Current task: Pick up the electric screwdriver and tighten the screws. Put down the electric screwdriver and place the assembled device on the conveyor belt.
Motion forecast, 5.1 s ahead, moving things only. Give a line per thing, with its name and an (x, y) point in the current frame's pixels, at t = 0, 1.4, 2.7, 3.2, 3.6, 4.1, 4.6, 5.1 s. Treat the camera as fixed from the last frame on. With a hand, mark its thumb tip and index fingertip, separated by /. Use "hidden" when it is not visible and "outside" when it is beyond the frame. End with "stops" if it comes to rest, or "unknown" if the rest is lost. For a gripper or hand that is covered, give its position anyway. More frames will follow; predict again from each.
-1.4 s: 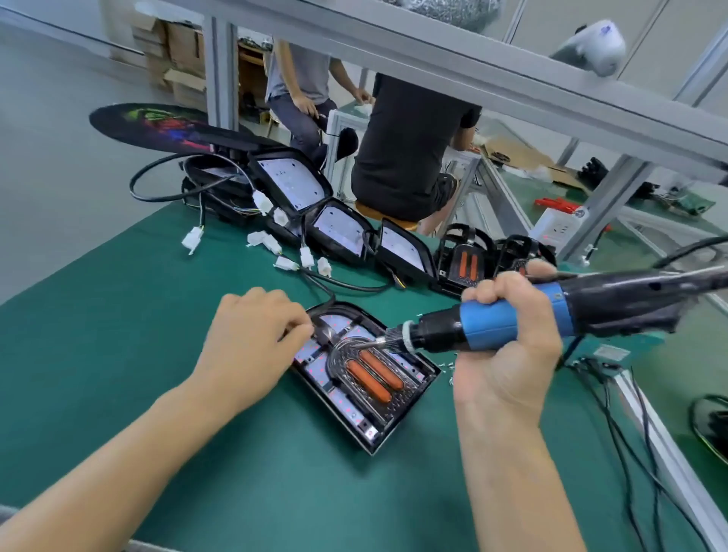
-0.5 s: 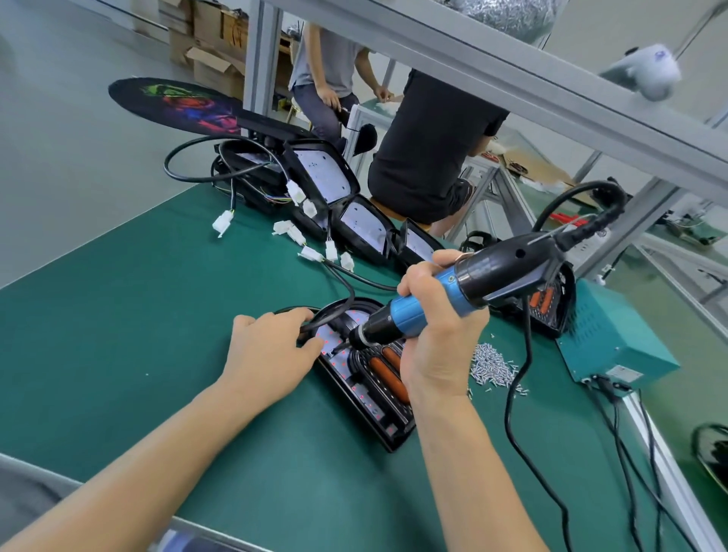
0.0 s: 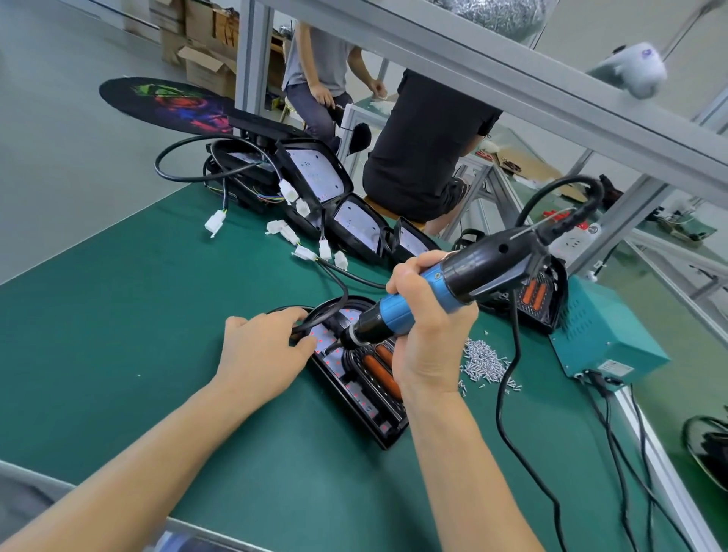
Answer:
blue and black electric screwdriver: (423, 297) (569, 426) (566, 418) stops
assembled black lamp with orange strips: (362, 366) (377, 368) (325, 340) (516, 241) (706, 274) outside outside outside
left hand: (308, 321)/(314, 310) (306, 317)/(304, 330) (313, 288)/(335, 292) (344, 103)/(363, 118) (574, 279)/(575, 270) outside outside outside
right hand: (391, 273)/(411, 269) (534, 378)/(568, 392) (344, 354)/(355, 313) (487, 265)/(494, 248) (635, 271)/(628, 262) outside outside outside

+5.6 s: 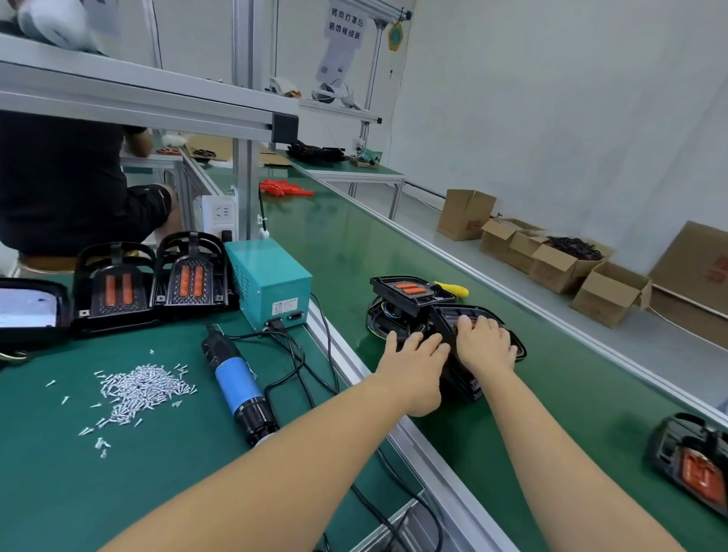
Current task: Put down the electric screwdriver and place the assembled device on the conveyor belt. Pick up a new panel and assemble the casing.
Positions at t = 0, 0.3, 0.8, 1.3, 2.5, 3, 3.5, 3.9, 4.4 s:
assembled black lamp with orange strips: (475, 333) (470, 341) (470, 348) (372, 338) stops
left hand: (426, 382)/(444, 336) (395, 386)/(418, 345) (349, 378)/(374, 342) (285, 349)/(288, 310) outside outside outside outside outside
right hand: (468, 318)/(479, 322) (451, 329)/(459, 314) (446, 319)/(458, 310) (319, 301)/(332, 275) outside outside outside outside outside

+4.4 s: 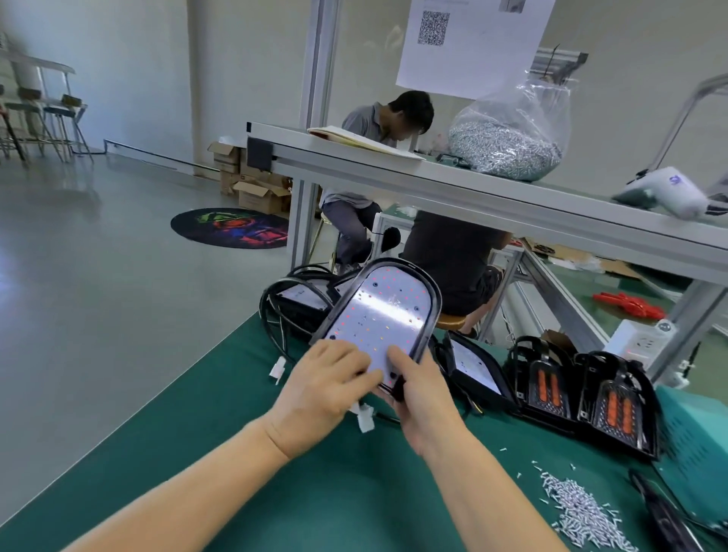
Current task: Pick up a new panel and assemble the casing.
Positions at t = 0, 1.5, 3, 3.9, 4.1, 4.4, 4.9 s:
black lamp housing with white LED panel: (381, 319) outside (453, 518) (441, 546) (445, 536) (454, 540) outside
black lamp cover with orange strips: (619, 407) (619, 407) (625, 410) (472, 486) (482, 527) outside (459, 534)
left hand: (353, 360)/(369, 372) (389, 456)/(389, 449) (367, 441)/(376, 452) (355, 397)/(372, 421) (376, 417)/(383, 433) (381, 431)/(386, 444) (386, 432)/(404, 437)
right hand: (384, 350)/(385, 331) (461, 515)/(455, 507) (595, 456)/(585, 441) outside outside outside (434, 548)/(429, 474)

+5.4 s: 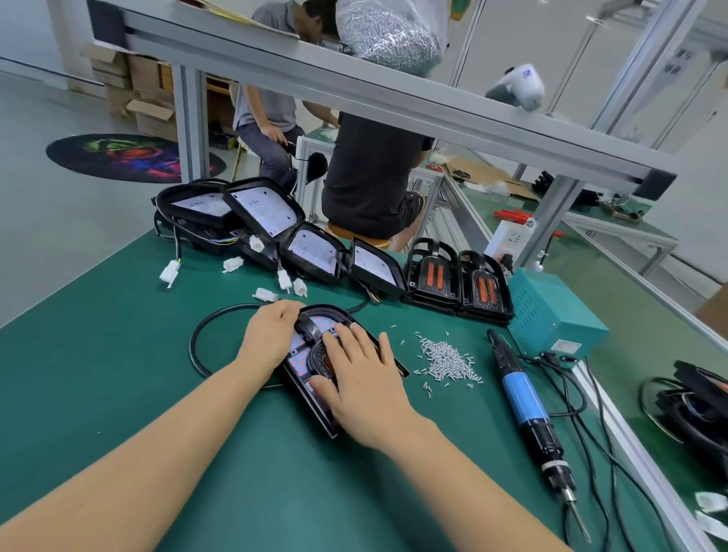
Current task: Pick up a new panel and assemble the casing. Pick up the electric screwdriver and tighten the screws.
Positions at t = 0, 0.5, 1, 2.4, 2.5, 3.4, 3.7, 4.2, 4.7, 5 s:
blue and black electric screwdriver: (523, 396) (523, 396) (520, 389) (519, 390) (518, 389) (564, 330) (549, 297) (520, 269) (521, 268) (515, 272)
black lamp cover with orange strips: (336, 362) (343, 363) (348, 370) (348, 364) stops
left hand: (294, 305)/(308, 310) (319, 315)/(305, 303) (340, 294)/(341, 291) (400, 331)/(403, 333) (398, 328)/(405, 334) (398, 308)/(395, 309) (377, 305)/(381, 297) (361, 321)/(368, 309) (361, 320)/(366, 309) (359, 318)/(363, 305)
right hand: (313, 370)/(326, 325) (314, 370)/(322, 329) (502, 387)/(520, 369) (505, 388)/(529, 359) (505, 388)/(529, 358) (540, 303)/(545, 291) (539, 261)/(540, 248) (519, 231)/(536, 229) (513, 229)/(535, 223) (510, 235)/(529, 226)

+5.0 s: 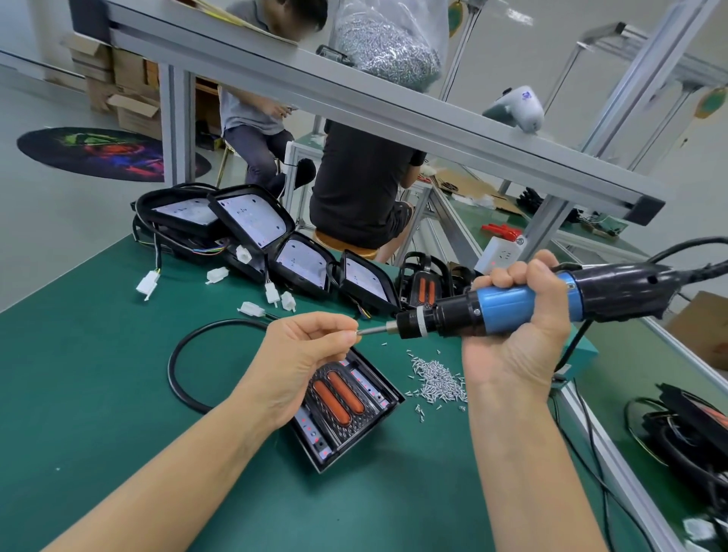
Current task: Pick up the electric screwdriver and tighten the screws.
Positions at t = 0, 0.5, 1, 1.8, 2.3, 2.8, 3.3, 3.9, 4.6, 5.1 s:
blue and black electric screwdriver: (526, 305) (508, 318) (478, 317) (450, 312) (432, 309) (425, 304) (416, 306) (497, 316) (580, 416) (581, 408)
black lamp housing with white LED panel: (332, 401) (332, 401) (332, 395) (339, 399) (340, 396) (338, 397) (340, 395) (330, 395) (348, 394) (348, 394)
black lamp cover with orange strips: (337, 397) (337, 397) (338, 397) (348, 406) (350, 404) (347, 404) (348, 402) (340, 399) (390, 387) (390, 387)
small silver screw: (358, 332) (347, 330) (346, 343) (334, 347) (326, 349) (323, 350) (322, 351) hidden hidden hidden
left hand: (355, 344)/(359, 328) (345, 335)/(340, 313) (330, 367)/(282, 338) (336, 362)/(291, 321) (337, 362)/(291, 322) (334, 361)/(289, 325) (335, 359)/(288, 323) (319, 362)/(282, 333) (384, 347)/(392, 345) (408, 395)/(411, 380)
right hand: (516, 262)/(535, 254) (484, 283)/(519, 270) (453, 287)/(488, 273) unknown

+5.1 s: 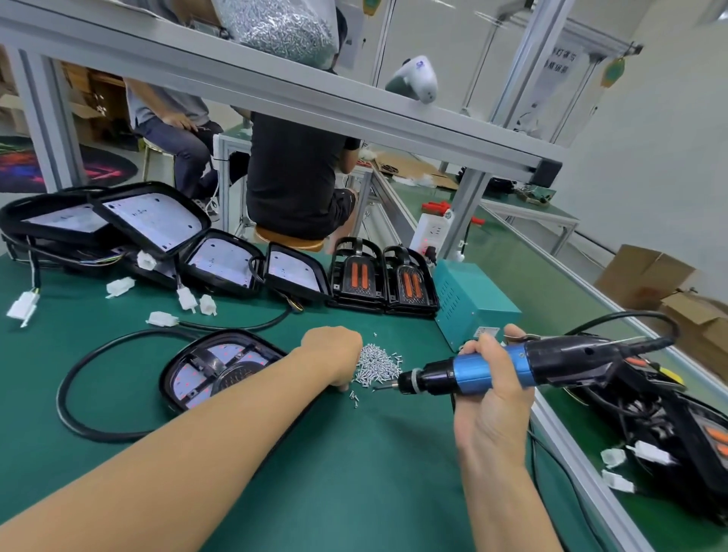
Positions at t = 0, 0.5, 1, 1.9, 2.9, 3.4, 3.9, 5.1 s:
blue and black electric screwdriver: (493, 369) (498, 367) (503, 342) (448, 324) (401, 338) (395, 338) (493, 358) (443, 335)
black lamp housing with white LED panel: (227, 373) (227, 373) (227, 373) (227, 373) (221, 407) (229, 404) (242, 402) (242, 402)
black lamp cover with orange strips: (237, 377) (237, 377) (237, 377) (237, 377) (250, 412) (257, 408) stops
small silver screw: hidden hidden (311, 343) (279, 357) (292, 393) hidden hidden hidden
left hand: (342, 383)/(345, 367) (345, 348)/(350, 357) (307, 356)/(311, 343) (275, 363)/(283, 359) (284, 360)/(287, 370) (286, 362)/(289, 371) (341, 348)/(344, 351) (266, 373)/(268, 379)
right hand: (473, 336)/(505, 327) (478, 333)/(509, 325) (485, 303)/(519, 296) (426, 286)/(458, 266) (375, 310)/(399, 291) (368, 310)/(391, 300) (461, 326)/(465, 327) (429, 298)/(456, 281)

